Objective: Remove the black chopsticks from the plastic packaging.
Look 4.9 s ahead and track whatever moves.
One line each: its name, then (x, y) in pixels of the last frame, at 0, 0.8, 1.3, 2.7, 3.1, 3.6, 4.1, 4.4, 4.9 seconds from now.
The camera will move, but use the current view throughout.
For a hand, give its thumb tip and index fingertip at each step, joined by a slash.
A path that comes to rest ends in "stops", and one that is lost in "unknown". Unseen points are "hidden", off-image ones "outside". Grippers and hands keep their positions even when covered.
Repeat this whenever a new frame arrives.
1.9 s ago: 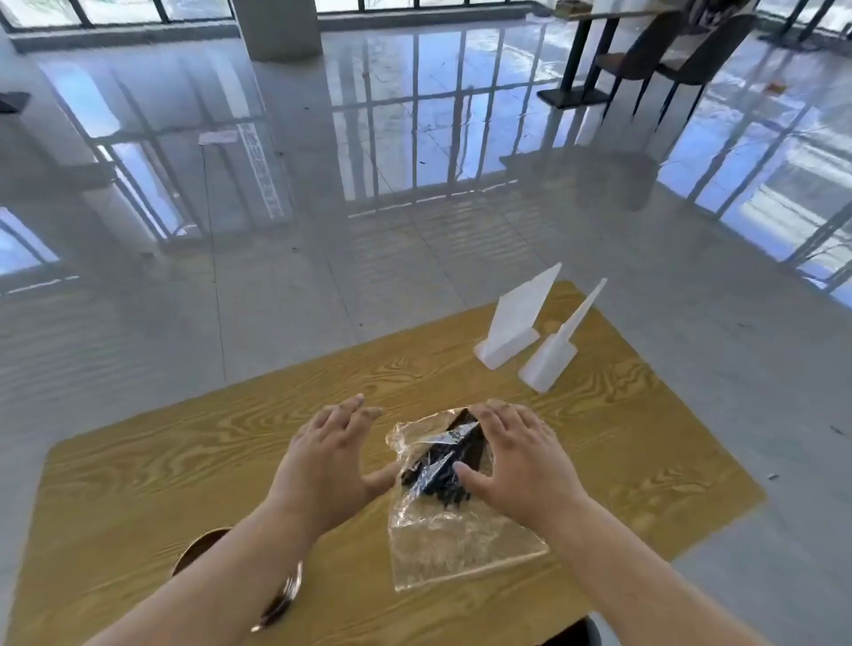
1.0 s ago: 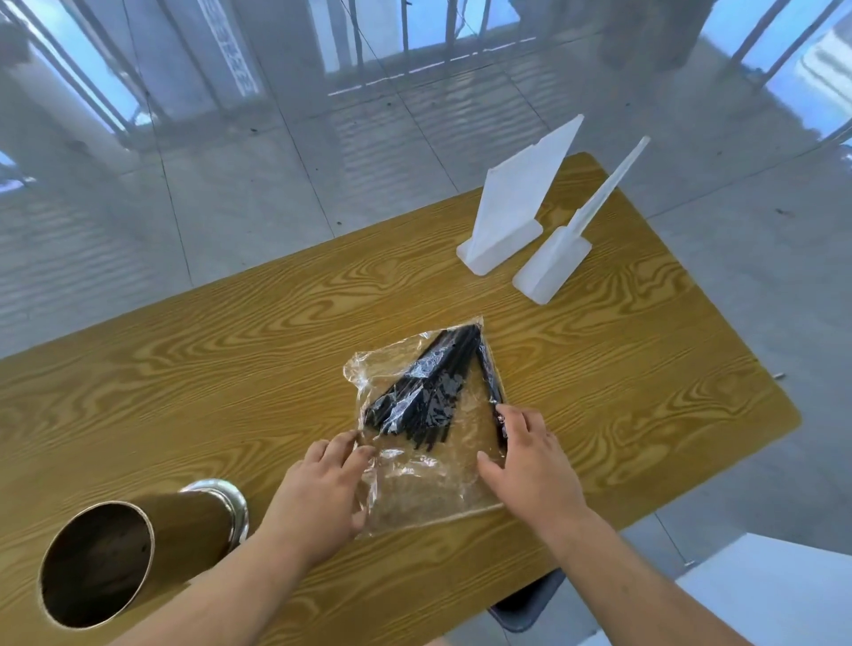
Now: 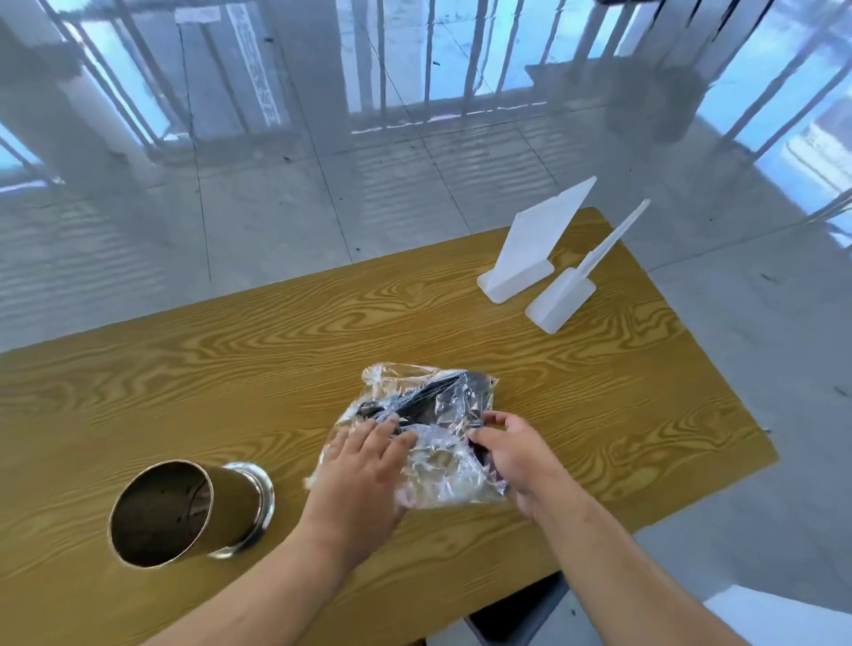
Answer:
clear plastic bag: (423, 437) (356, 403) (129, 324) outside outside outside outside outside outside
bundle of black chopsticks: (433, 402) (390, 422) (270, 333) (262, 249) (200, 216) (159, 161) (147, 162) (139, 164) (72, 40)
left hand: (415, 487)/(413, 423) (310, 326)/(315, 366) outside outside unknown
right hand: (473, 433)/(478, 420) (471, 377)/(423, 396) (246, 320)/(265, 329) (281, 55)/(268, 63) outside outside outside unknown

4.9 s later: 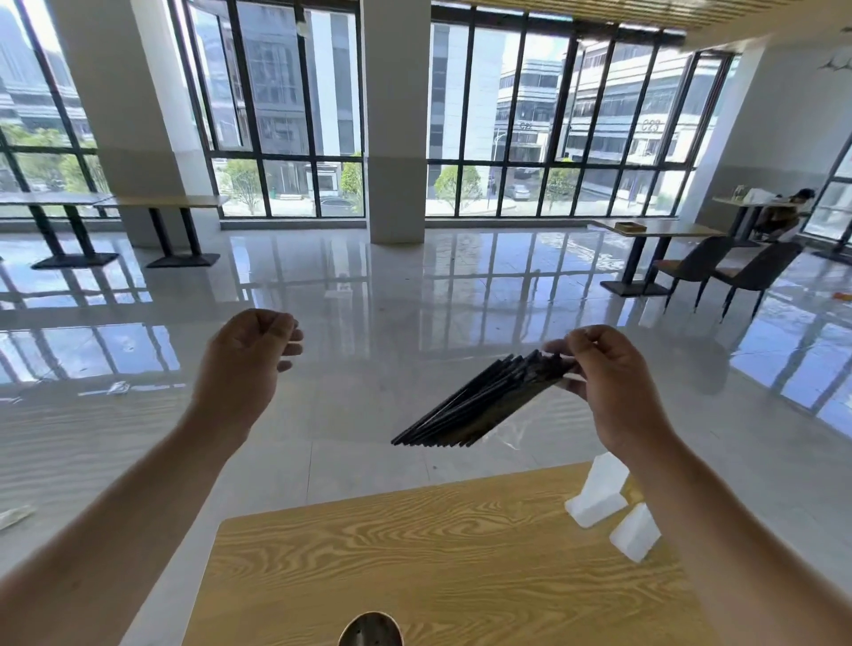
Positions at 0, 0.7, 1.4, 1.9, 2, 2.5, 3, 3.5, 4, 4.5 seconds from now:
clear plastic bag: (419, 393) (406, 418) (379, 446) (414, 431) (408, 442) (383, 405) (391, 404) (424, 394) (419, 416) (353, 454)
bundle of black chopsticks: (479, 404) (420, 471) (393, 531) (425, 493) (403, 508) (390, 467) (459, 429) (451, 412) (460, 426) (423, 421)
left hand: (283, 319)/(294, 330) (350, 304)/(358, 312) (372, 348)/(335, 280) (388, 404)/(378, 401) (393, 378)/(387, 371) (353, 318)/(344, 328) (312, 368)/(315, 347) (308, 335)/(297, 348) (364, 403)/(396, 389) (418, 433)/(428, 390)
right hand: (572, 333)/(566, 344) (531, 464)/(527, 433) (426, 388)/(429, 401) (433, 365)/(439, 381) (443, 361)/(453, 377) (480, 466)/(471, 466) (528, 375)/(528, 373) (558, 322)/(542, 324) (554, 316)/(540, 317) (504, 301)/(486, 303)

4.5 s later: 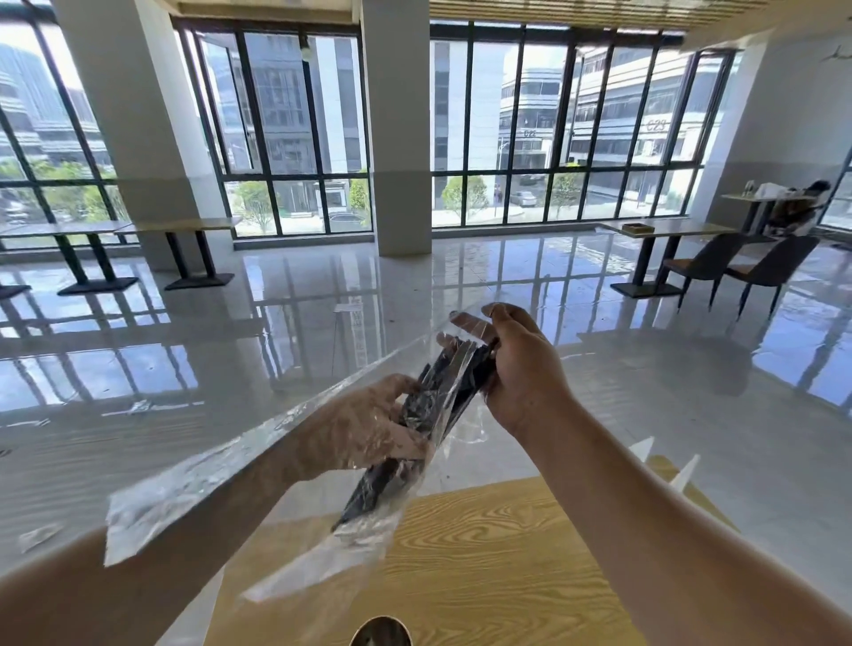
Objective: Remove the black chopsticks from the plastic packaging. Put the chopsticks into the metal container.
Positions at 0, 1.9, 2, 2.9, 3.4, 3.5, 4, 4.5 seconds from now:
clear plastic bag: (353, 459) (393, 415) (403, 417) (430, 472) (467, 516) (474, 524) (495, 574) (507, 589)
bundle of black chopsticks: (419, 426) (432, 438) (442, 437) (418, 521) (474, 570) (484, 574) (508, 621) (518, 633)
right hand: (491, 309)/(476, 311) (549, 314)/(535, 307) (557, 322)/(544, 314) (556, 446)/(542, 449) (586, 465)/(575, 473) (592, 470)/(581, 479) (620, 500)/(608, 508) (608, 498)/(599, 507)

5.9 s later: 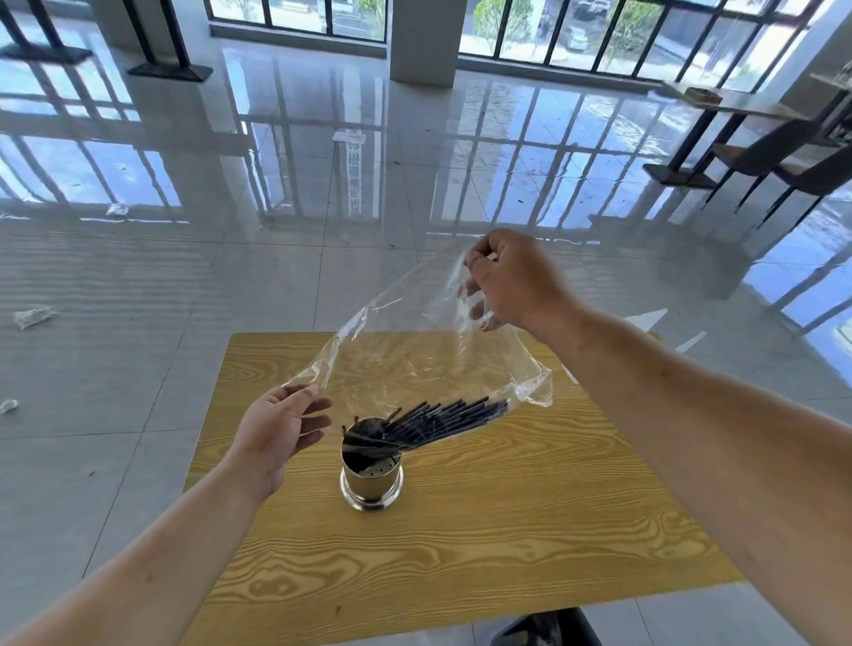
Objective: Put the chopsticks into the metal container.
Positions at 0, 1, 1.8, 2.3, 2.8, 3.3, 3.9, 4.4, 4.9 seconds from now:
clear plastic bag: (419, 353) (434, 339) (598, 332) (612, 326) (521, 268) (445, 291) (416, 277) (463, 296) (552, 285)
bundle of black chopsticks: (423, 426) (375, 439) stops
left hand: (314, 387)/(318, 387) (324, 375)/(328, 378) (460, 382)/(447, 386) (560, 370)/(517, 363) (435, 246)/(428, 251) (375, 184)/(361, 171) (342, 206)/(337, 215) (373, 231)/(394, 224) (452, 258)/(483, 243)
right hand: (473, 255)/(469, 268) (482, 216)/(480, 232) (766, 238)/(752, 244) (755, 274)/(756, 273) (660, 304)/(649, 299) (541, 245)/(527, 252) (512, 243)/(508, 243) (578, 278)/(551, 263) (643, 299)/(624, 280)

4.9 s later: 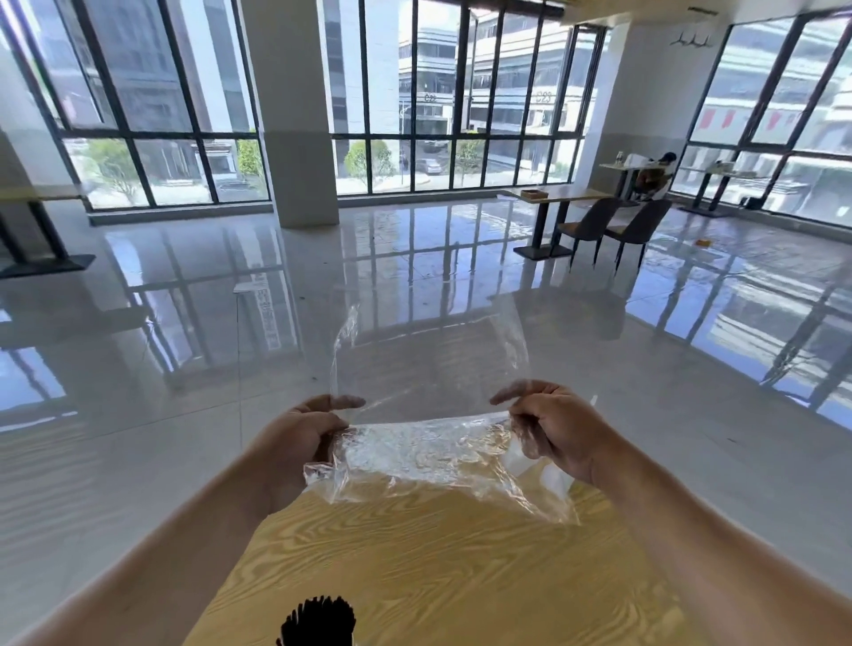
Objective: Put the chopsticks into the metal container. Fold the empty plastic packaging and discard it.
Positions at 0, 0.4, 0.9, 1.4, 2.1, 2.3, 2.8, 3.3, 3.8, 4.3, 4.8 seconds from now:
clear plastic bag: (437, 426) (490, 417) (512, 428) (503, 485) (484, 554) (484, 538) (469, 561) (468, 567) (470, 570) (469, 563) (463, 557)
left hand: (344, 428)/(365, 410) (397, 404)/(416, 405) (447, 400)/(446, 393) (487, 469)/(443, 469) (452, 542)/(406, 528) (468, 524)/(429, 496) (468, 551)/(441, 522) (465, 559)/(441, 524) (466, 559)/(441, 527) (468, 553)/(443, 524) (432, 508)/(418, 504)
right hand: (515, 412)/(492, 404) (548, 399)/(542, 397) (544, 390)/(536, 372) (540, 458)/(534, 452) (520, 542)/(532, 528) (507, 533)/(515, 493) (478, 549)/(476, 513) (477, 552)/(474, 516) (478, 554)/(475, 517) (477, 551)/(473, 516) (460, 530)/(454, 513)

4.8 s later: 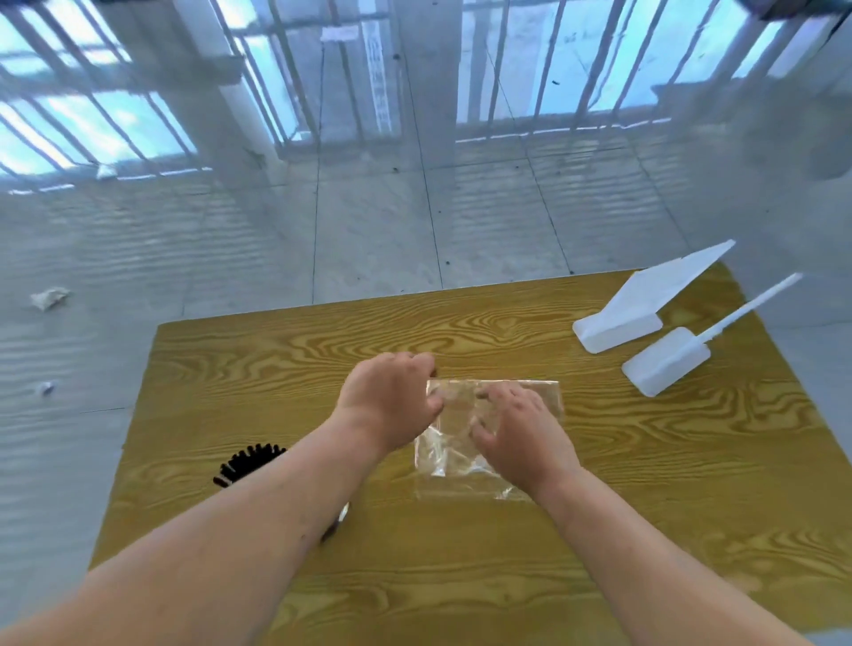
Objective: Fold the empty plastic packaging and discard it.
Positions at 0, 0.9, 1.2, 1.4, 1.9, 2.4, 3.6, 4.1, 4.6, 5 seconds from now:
few black chopsticks: hidden hidden hidden hidden (147, 430) (220, 397) hidden hidden hidden hidden
few black chopsticks: hidden hidden hidden hidden hidden hidden hidden (167, 405) (245, 396) (214, 439)
left hand: (442, 384)/(429, 370) (230, 475)/(231, 444) (235, 465)/(230, 462) (235, 460)/(234, 458) (119, 375)/(101, 381) (151, 422)/(166, 422) (251, 451)/(251, 445) (114, 347)/(94, 353) (154, 437)/(182, 426) (184, 419)/(182, 424)
right hand: (475, 418)/(477, 391) (270, 485)/(283, 460) (276, 478)/(278, 465) (279, 478)/(282, 467) (245, 424)/(254, 438) (186, 363)/(185, 395) (281, 486)/(288, 478) (243, 413)/(284, 470) (236, 345)/(237, 375) (176, 411)/(192, 455)

